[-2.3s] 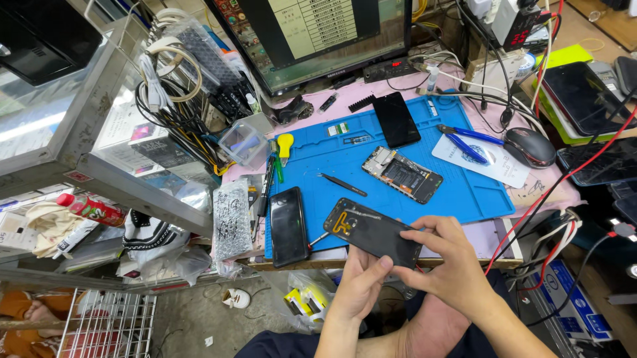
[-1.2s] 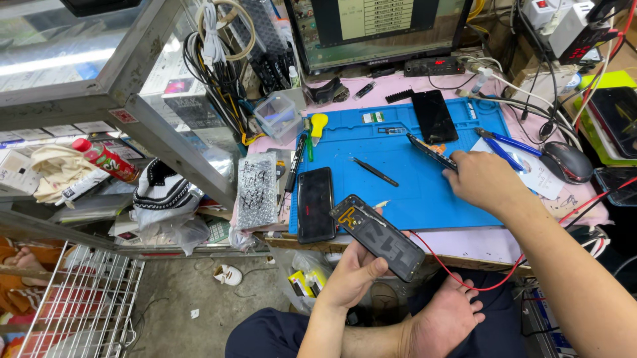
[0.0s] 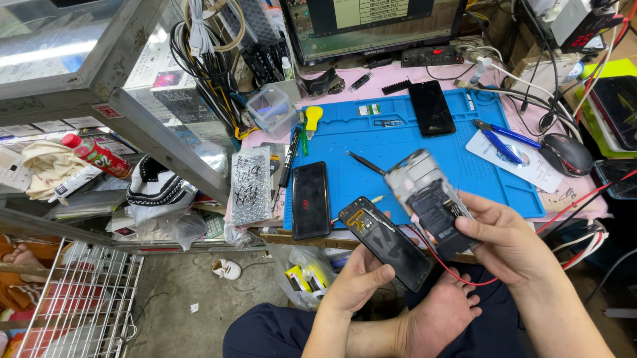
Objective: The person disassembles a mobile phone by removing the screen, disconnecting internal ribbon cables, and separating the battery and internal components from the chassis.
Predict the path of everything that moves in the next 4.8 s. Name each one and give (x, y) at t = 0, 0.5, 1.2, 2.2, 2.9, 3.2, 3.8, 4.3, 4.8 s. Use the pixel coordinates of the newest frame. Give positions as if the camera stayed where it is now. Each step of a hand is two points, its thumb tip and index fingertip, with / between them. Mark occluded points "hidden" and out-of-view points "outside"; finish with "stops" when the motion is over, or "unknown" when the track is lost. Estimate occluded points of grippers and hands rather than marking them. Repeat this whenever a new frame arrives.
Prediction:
black phone back cover: (386, 244) (389, 245) (387, 242) (389, 246) (376, 250) (375, 253) (378, 253) (383, 258) (378, 260)
phone chassis with battery: (434, 204) (409, 221) (393, 235) (391, 239) (383, 238) (382, 241) (382, 241) (388, 245) (382, 246)
left hand: (392, 269)/(388, 221) (400, 273)/(402, 236) (399, 264)/(395, 224) (399, 263)/(390, 223) (380, 254)/(390, 246) (375, 255)/(377, 233) (372, 255)/(385, 237) (377, 259)/(388, 244) (372, 262)/(383, 245)
right hand: (463, 220)/(446, 193) (425, 243)/(420, 219) (410, 265)/(401, 232) (412, 271)/(397, 237) (402, 278)/(392, 249) (395, 282)/(389, 248) (399, 285)/(392, 251) (404, 286)/(396, 253) (398, 301)/(388, 259)

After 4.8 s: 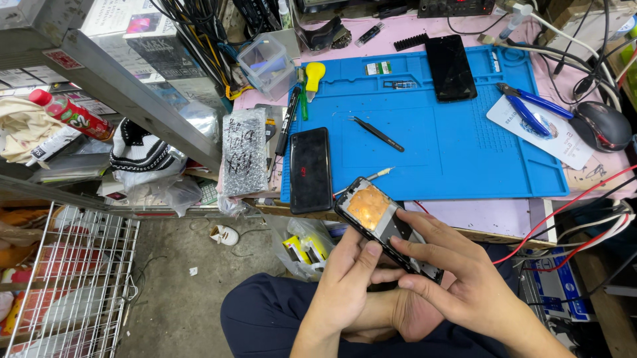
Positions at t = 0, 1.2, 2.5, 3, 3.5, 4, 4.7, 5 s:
black phone back cover: (383, 240) (416, 243) (406, 252) (417, 232) (403, 207) (390, 208) (429, 195) (443, 197)
phone chassis with battery: (389, 227) (417, 241) hidden hidden hidden hidden hidden hidden
black smartphone with glossy screen: (311, 170) (311, 170) (311, 170) (311, 170) (311, 170) (311, 170) (331, 175) (421, 200)
left hand: (376, 241)/(388, 223) (346, 236)/(366, 224) (388, 225)/(387, 224) (409, 234)/(406, 222) (391, 226)/(391, 235) (358, 213)/(373, 227) (328, 213)/(309, 190) (410, 228)/(393, 201)
right hand: (403, 284)/(394, 240) (458, 265)/(442, 243) (431, 242)/(423, 219) (442, 216)/(425, 211) (423, 224)/(408, 215) (396, 257)/(394, 218) (435, 237)/(424, 207) (431, 229)/(429, 200)

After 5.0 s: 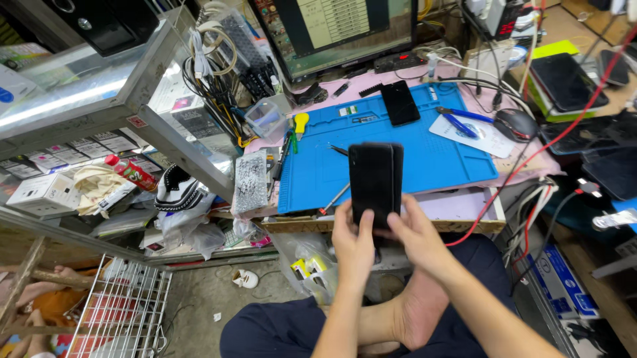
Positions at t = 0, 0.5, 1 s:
black phone back cover: (395, 187) (404, 140) (409, 137)
black smartphone with glossy screen: (371, 185) (401, 143) (408, 141)
left hand: (372, 211)/(357, 194) (402, 169)/(387, 164) (374, 179)/(361, 161)
right hand: (390, 212)/(386, 192) (413, 164)/(419, 142) (415, 161)/(421, 141)

